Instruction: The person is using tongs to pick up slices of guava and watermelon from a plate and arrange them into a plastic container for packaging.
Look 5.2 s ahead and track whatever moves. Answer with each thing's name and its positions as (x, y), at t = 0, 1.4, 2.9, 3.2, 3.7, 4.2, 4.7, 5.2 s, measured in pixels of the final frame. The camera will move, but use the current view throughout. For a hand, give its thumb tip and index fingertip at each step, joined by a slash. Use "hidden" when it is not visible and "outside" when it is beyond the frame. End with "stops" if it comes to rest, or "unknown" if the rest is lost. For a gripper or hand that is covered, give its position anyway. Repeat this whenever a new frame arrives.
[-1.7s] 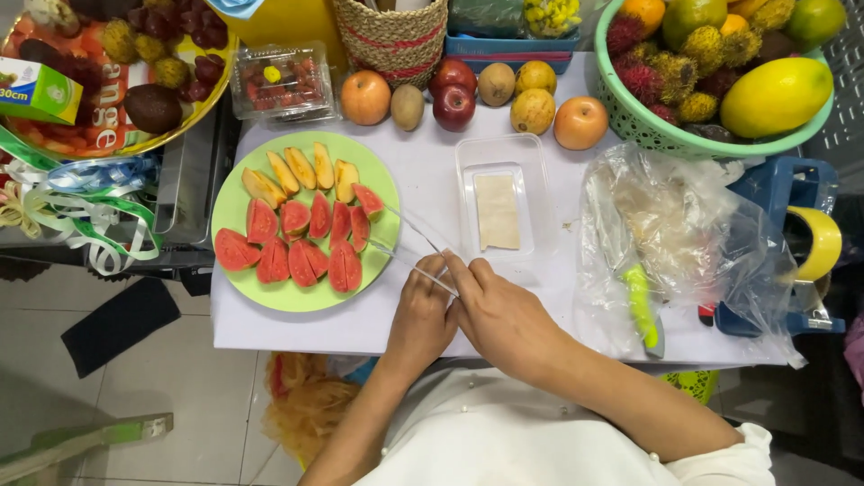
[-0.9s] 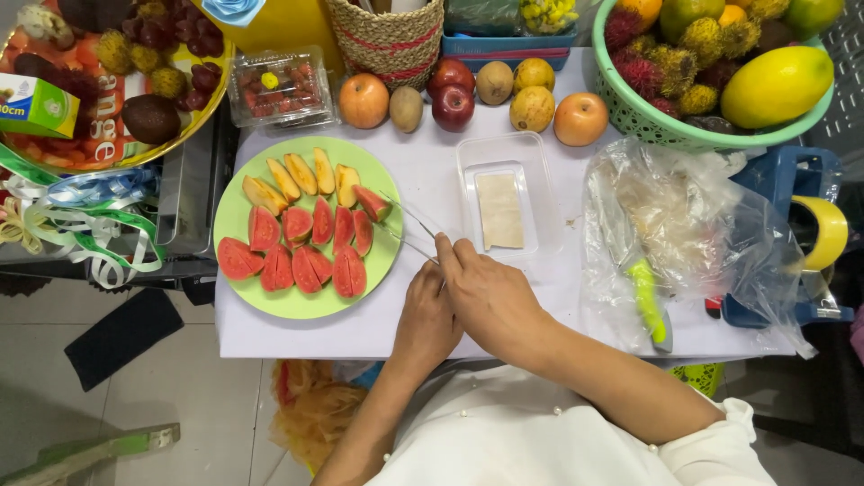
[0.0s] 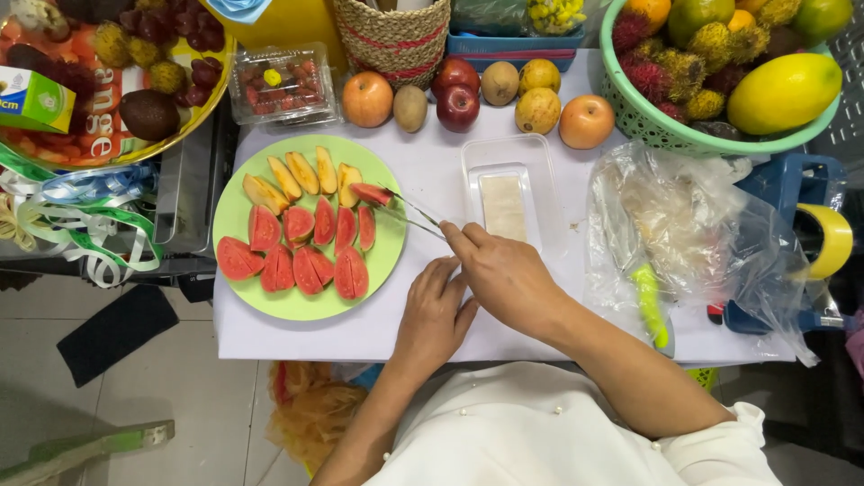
metal tongs: (417, 217) (561, 194) (554, 183) (551, 181) (547, 173) (553, 174) (485, 196) (427, 246)
pink guava slice: (371, 194) (505, 183) (507, 174) stops
left hand: (475, 299)/(470, 275) (469, 262)/(476, 249) (487, 267)/(482, 246) (532, 276)/(493, 255) (511, 269)/(491, 266) (509, 265)/(491, 265) (508, 291)/(514, 256) (479, 318)/(475, 298)
right hand: (477, 266)/(451, 229) (628, 224)/(596, 195) (608, 198)/(580, 174) (604, 196)/(572, 172) (611, 186)/(572, 160) (623, 190)/(579, 158) (548, 217)/(513, 185) (484, 280)/(460, 241)

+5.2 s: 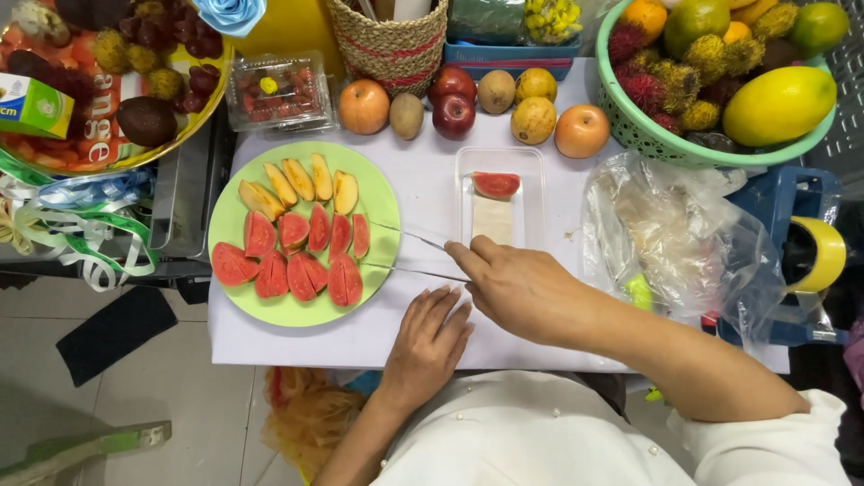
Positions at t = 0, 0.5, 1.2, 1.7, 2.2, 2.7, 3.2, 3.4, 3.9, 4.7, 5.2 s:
metal tongs: (419, 254) (414, 249) (412, 247) (419, 247) (420, 249) (429, 205) (395, 175) (390, 179) (404, 183) (395, 189) (391, 197)
right hand: (475, 288)/(451, 249) (476, 291)/(446, 248) (479, 292)/(440, 244) (492, 303)/(450, 248) (484, 295)/(453, 244) (488, 217)/(456, 192) (463, 132)/(421, 149) (435, 140)/(410, 156) (446, 149)/(418, 162) (433, 148)/(401, 174) (441, 162)/(415, 180)

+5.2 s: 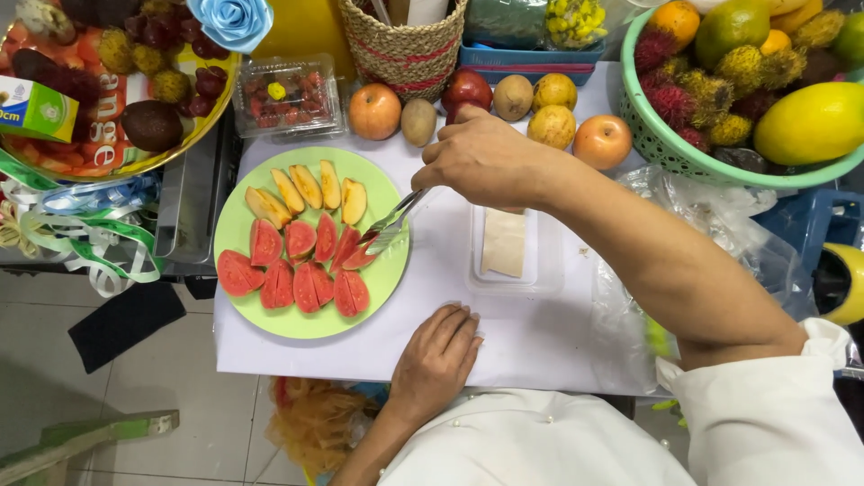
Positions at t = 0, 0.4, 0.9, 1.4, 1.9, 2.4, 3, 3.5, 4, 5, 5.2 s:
metal tongs: (401, 211) (430, 200) (577, 193) (573, 208) (569, 221) (561, 215) (555, 215) (569, 203) (435, 218) (396, 222) (389, 223)
pink guava slice: (362, 254) (378, 242) (502, 218) (506, 228) stops
left hand: (479, 335)/(476, 318) (480, 337)/(476, 319) (482, 337)/(478, 318) (482, 336)/(479, 319) (531, 324)/(503, 284) (551, 319)/(501, 285) (526, 307)/(511, 287) (523, 301)/(513, 288) (490, 329)/(490, 308) (470, 319)/(470, 298) (471, 319)/(472, 298)
right hand: (454, 176)/(426, 193) (496, 164)/(457, 174) (668, 184)/(617, 174) (676, 198)/(615, 192) (668, 215)/(613, 202) (644, 215)/(612, 213) (649, 211)/(600, 208) (650, 214)/(608, 180) (504, 214)/(474, 199) (453, 198)/(440, 206) (443, 197)/(434, 208)

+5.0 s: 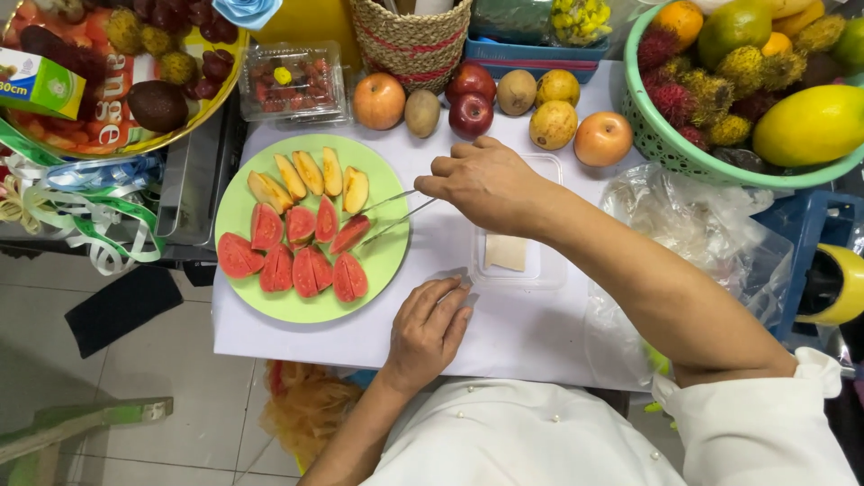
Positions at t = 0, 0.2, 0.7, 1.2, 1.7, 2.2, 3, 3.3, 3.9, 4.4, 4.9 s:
metal tongs: (398, 209) (391, 210) (426, 204) (589, 203) (579, 230) (575, 229) (610, 193) (487, 192) (418, 230) (416, 234) (389, 198)
pink guava slice: (350, 234) (349, 233) (370, 235) (513, 215) (509, 235) stops
left hand: (468, 307)/(469, 286) (470, 307)/(471, 287) (469, 307)/(470, 288) (494, 323)/(475, 282) (510, 309)/(500, 274) (509, 308)/(500, 275) (509, 307)/(500, 274) (505, 306)/(496, 270) (501, 306)/(496, 273) stops
right hand: (456, 187)/(442, 195) (446, 186)/(436, 197) (484, 183)/(473, 193) (674, 207)/(639, 187) (647, 235)/(621, 220) (643, 235)/(615, 219) (690, 217)/(665, 177) (558, 205)/(531, 175) (466, 226)/(450, 212) (473, 246)/(456, 224) (435, 207)/(418, 187)

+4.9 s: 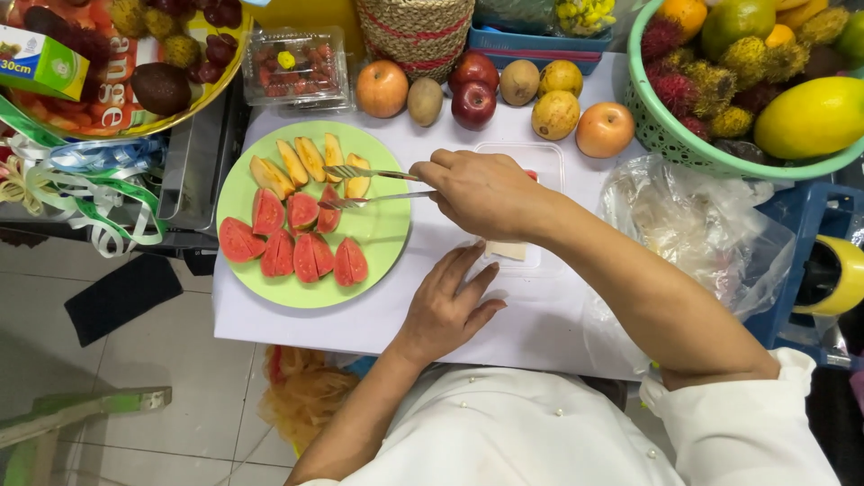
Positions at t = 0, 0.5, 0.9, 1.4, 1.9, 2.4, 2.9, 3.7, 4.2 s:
metal tongs: (390, 186) (381, 187) (380, 193) (410, 228) (409, 254) (405, 262) (489, 159) (380, 179) (383, 188)
right hand: (437, 195)/(420, 175) (433, 199)/(415, 175) (432, 204)/(413, 181) (460, 238)/(441, 213) (472, 273)/(449, 243) (470, 282)/(433, 253) (565, 194)/(538, 147) (429, 184)/(418, 174) (430, 187)/(425, 186)

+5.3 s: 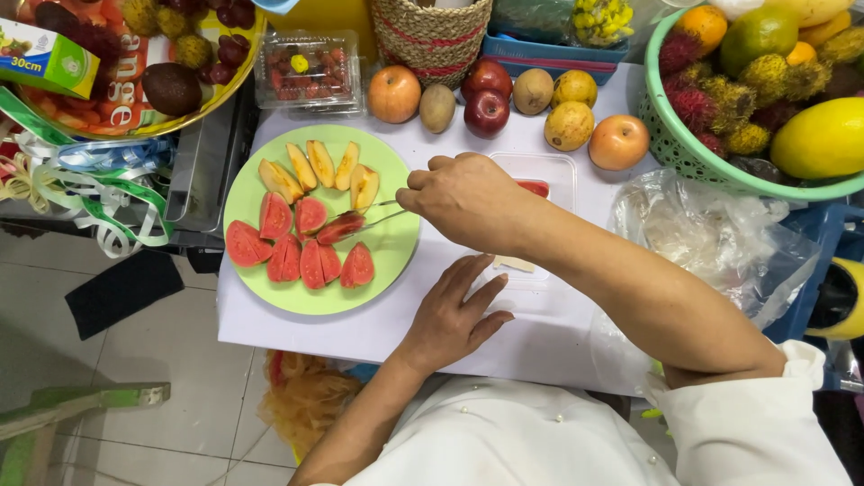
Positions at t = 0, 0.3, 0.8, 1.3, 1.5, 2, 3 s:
metal tongs: (378, 213) (393, 213) (452, 198) (609, 248) (597, 256) (587, 260) (434, 178)
pink guava slice: (339, 228) (344, 233) (391, 214) (536, 252) (529, 260) (524, 262) hidden
left hand: (511, 313)/(505, 279) (511, 312)/(505, 277) (512, 313)/(505, 278) (508, 305)/(498, 274) (510, 306)/(499, 276) (509, 304)/(500, 280) (499, 299)/(494, 273)
right hand: (439, 201)/(428, 207) (453, 199)/(442, 208) (518, 194)/(505, 189) (704, 260)/(661, 230) (684, 268)/(644, 245) (656, 274)/(623, 251) (479, 220)/(455, 180)

